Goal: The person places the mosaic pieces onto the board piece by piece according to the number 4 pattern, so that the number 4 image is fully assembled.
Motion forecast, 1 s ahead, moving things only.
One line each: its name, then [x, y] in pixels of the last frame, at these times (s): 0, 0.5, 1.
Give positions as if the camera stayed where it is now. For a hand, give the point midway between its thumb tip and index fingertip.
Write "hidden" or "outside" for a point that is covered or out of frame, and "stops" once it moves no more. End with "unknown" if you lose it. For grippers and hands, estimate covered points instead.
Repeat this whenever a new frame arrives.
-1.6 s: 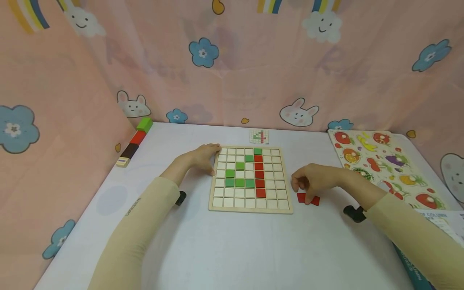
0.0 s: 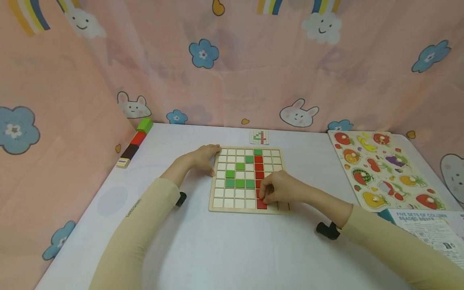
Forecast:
right hand: [264, 201] [299, 189] unknown

